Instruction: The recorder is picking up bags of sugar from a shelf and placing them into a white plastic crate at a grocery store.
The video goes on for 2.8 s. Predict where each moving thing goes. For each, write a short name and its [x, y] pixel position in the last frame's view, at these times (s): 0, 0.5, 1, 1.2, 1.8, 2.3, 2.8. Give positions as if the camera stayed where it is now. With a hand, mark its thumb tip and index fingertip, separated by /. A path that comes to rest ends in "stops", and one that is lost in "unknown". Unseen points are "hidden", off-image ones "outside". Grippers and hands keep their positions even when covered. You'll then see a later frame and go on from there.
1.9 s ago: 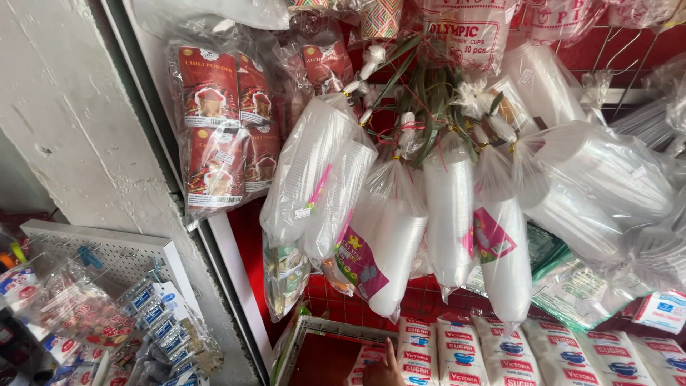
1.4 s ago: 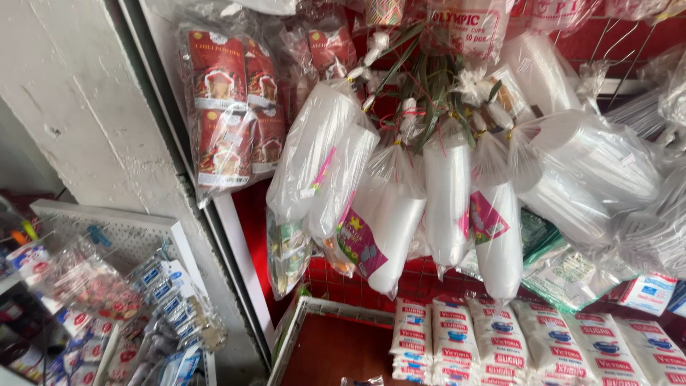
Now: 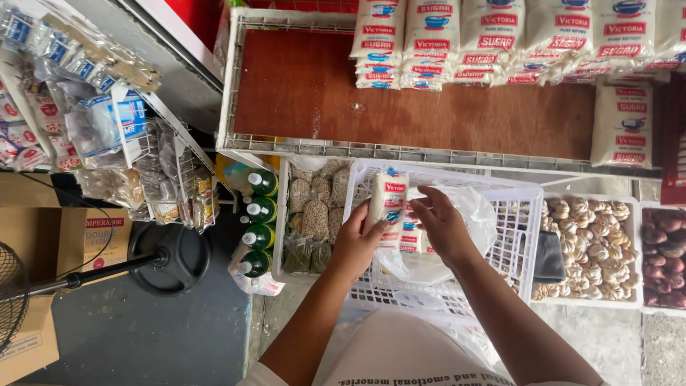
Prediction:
small Victoria sugar bag: [388, 207] [422, 212] [442, 229] [448, 239] [414, 238] [382, 226] [384, 216]
left hand: [386, 224]/[380, 199] [412, 256]/[408, 237] [431, 269]/[428, 230] [440, 281]/[435, 234] [413, 251]/[409, 234] [381, 216]/[369, 217] [392, 232]/[392, 227]
right hand: [415, 204]/[413, 193] [452, 205]/[425, 199] [462, 223]/[441, 217] [453, 235]/[446, 231] [420, 231]/[413, 229] [386, 218]/[391, 214] [404, 219]/[403, 219]

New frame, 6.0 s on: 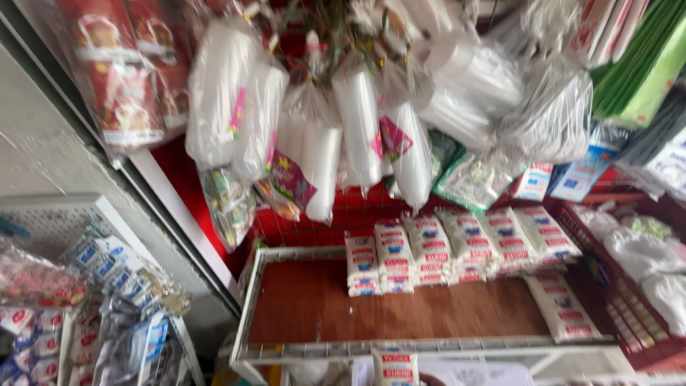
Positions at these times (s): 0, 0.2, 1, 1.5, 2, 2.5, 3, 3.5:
small Victoria sugar bag: [397, 371] outside outside outside outside outside outside outside
right hand: outside/[404, 371] outside outside/[421, 385] [452, 379]/[426, 381] outside outside outside outside

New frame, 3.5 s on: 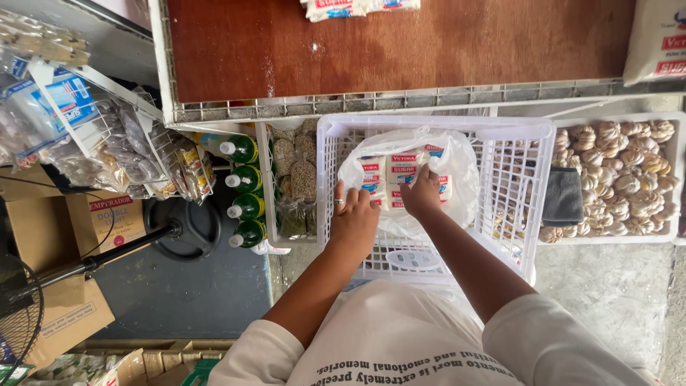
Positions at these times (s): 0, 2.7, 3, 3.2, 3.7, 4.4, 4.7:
small Victoria sugar bag: hidden hidden [358, 178] [345, 227] [337, 233] [332, 214] [366, 208]
white plastic bag: [409, 182] hidden [368, 286] stops

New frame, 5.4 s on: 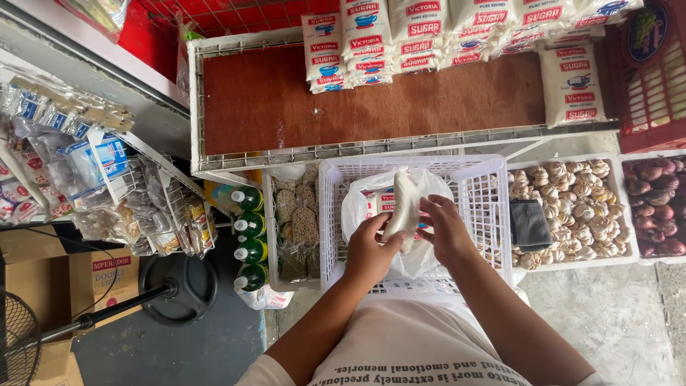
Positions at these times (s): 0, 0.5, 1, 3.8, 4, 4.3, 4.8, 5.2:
small Victoria sugar bag: [403, 209] [398, 203] [421, 207] hidden hidden hidden hidden hidden
small Victoria sugar bag: [323, 45] [323, 45] [323, 45] [306, 65] [314, 86] [340, 133] [362, 182] [366, 190]
white plastic bag: [399, 218] [399, 218] [403, 197] hidden hidden hidden [363, 214] [363, 214]
left hand: [404, 236]/[396, 216] [408, 243]/[406, 222] [389, 252]/[375, 244] unknown
right hand: [426, 201]/[423, 199] [408, 210]/[409, 207] [427, 208]/[431, 197] [324, 86]/[322, 74] [344, 94]/[354, 67] [366, 124]/[360, 112] [383, 176]/[381, 158] [389, 189]/[387, 167]

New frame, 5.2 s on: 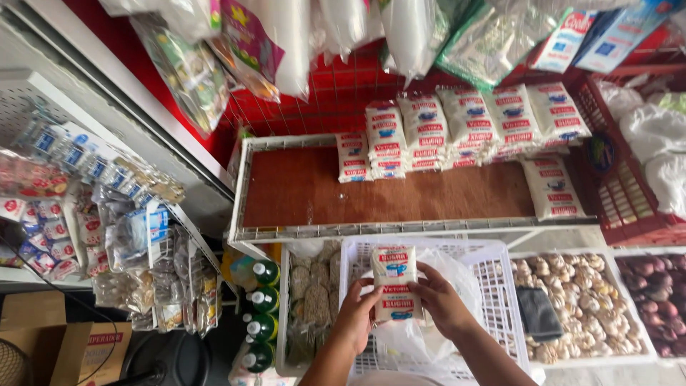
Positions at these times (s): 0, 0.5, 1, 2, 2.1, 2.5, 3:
small Victoria sugar bag: [396, 284] [397, 289] [395, 282] [428, 298] [428, 301] [431, 285] [429, 289]
white plastic bag: [423, 311] [423, 311] [423, 311] [423, 311] [423, 311] [426, 234] [428, 241]
left hand: [379, 288]/[378, 284] [382, 288]/[383, 275] [392, 288]/[388, 271] [436, 323]/[426, 311] [439, 329]/[432, 318] [416, 324]/[406, 297] [383, 311]/[374, 305]
right hand: [413, 285]/[408, 265] [413, 290]/[408, 269] [409, 288]/[412, 267] [438, 287]/[423, 298] [436, 287]/[421, 299] [434, 271]/[427, 270] [444, 266]/[460, 264]

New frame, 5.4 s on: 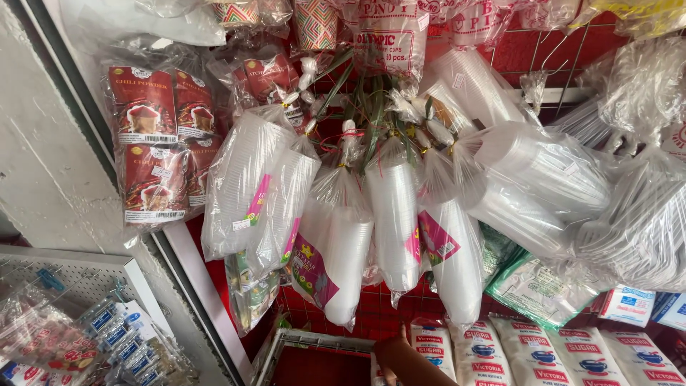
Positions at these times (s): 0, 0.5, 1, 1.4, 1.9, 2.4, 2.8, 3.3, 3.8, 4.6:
small Victoria sugar bag: [383, 371] outside outside outside outside outside outside outside outside outside
right hand: outside/[366, 384] outside/[368, 379] outside outside outside outside outside outside outside outside

